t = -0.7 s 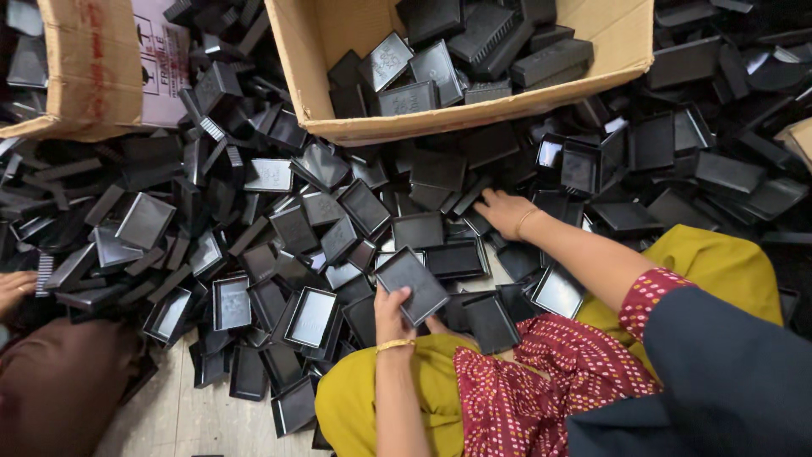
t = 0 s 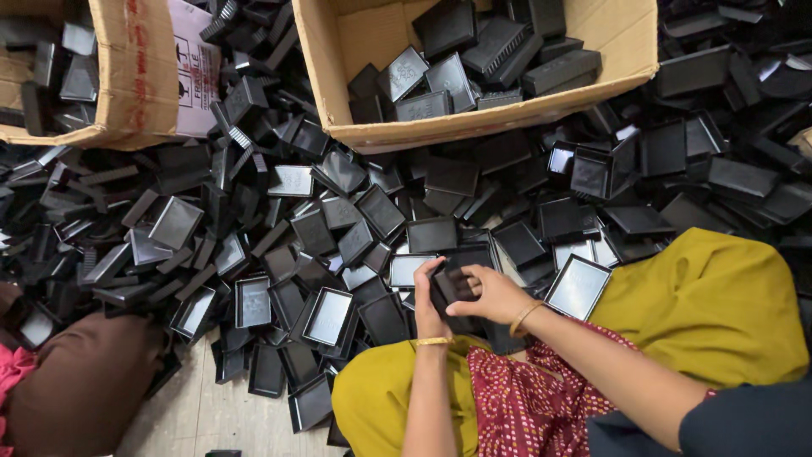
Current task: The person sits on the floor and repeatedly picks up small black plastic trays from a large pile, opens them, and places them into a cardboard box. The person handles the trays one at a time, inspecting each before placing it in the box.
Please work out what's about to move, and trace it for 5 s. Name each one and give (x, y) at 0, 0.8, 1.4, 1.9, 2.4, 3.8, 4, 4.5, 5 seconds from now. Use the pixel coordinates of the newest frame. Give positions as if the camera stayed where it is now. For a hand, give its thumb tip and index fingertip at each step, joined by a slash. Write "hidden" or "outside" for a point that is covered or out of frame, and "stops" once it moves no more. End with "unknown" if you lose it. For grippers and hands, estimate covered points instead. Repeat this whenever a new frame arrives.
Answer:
black plastic tray: (444, 294) (422, 111) hidden hidden hidden hidden hidden hidden hidden
black plastic tray lid: (462, 287) (420, 106) hidden hidden hidden hidden hidden hidden hidden
black plastic tray: (411, 269) (415, 271) (423, 278) (461, 300) (446, 291) (456, 300) (436, 196) hidden hidden
black plastic tray lid: (431, 235) (431, 235) (431, 235) (474, 243) (459, 271) (457, 294) (437, 191) hidden hidden
black plastic tray: hidden hidden hidden hidden (461, 244) (461, 244) (461, 244) (462, 262) (433, 291)
black plastic tray lid: hidden hidden hidden hidden hidden hidden hidden (558, 217) (464, 289)
left hand: (418, 275)/(438, 261) (422, 255)/(422, 261) (398, 283)/(387, 261) (439, 274)/(440, 251) (414, 265)/(438, 247) (410, 275)/(429, 282) (425, 264)/(435, 264) (447, 266)/(436, 242) (400, 277)/(420, 262)
right hand: (452, 313)/(456, 276) (476, 148)/(460, 142) (479, 266)/(471, 231) (489, 239)/(488, 229) (465, 299)/(466, 256) (469, 319)/(475, 295) (471, 213)/(480, 205) (547, 250)/(534, 216) (471, 323)/(475, 282)

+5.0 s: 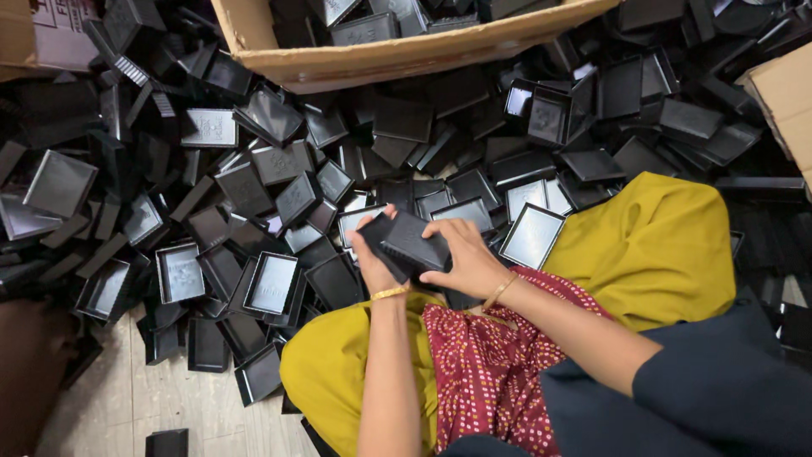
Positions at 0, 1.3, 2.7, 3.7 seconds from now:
black plastic tray lid: (417, 241) (398, 248) hidden hidden
black plastic tray: (359, 225) (359, 225) (416, 229) (395, 244)
black plastic tray lid: (402, 119) (402, 119) (437, 217) (397, 240)
left hand: (349, 233)/(370, 215) (337, 232)/(376, 235) (410, 239)/(414, 214) (336, 231)/(374, 238)
right hand: (426, 275)/(429, 234) (408, 267)/(416, 239) (444, 251)/(455, 216) (418, 257)/(425, 234)

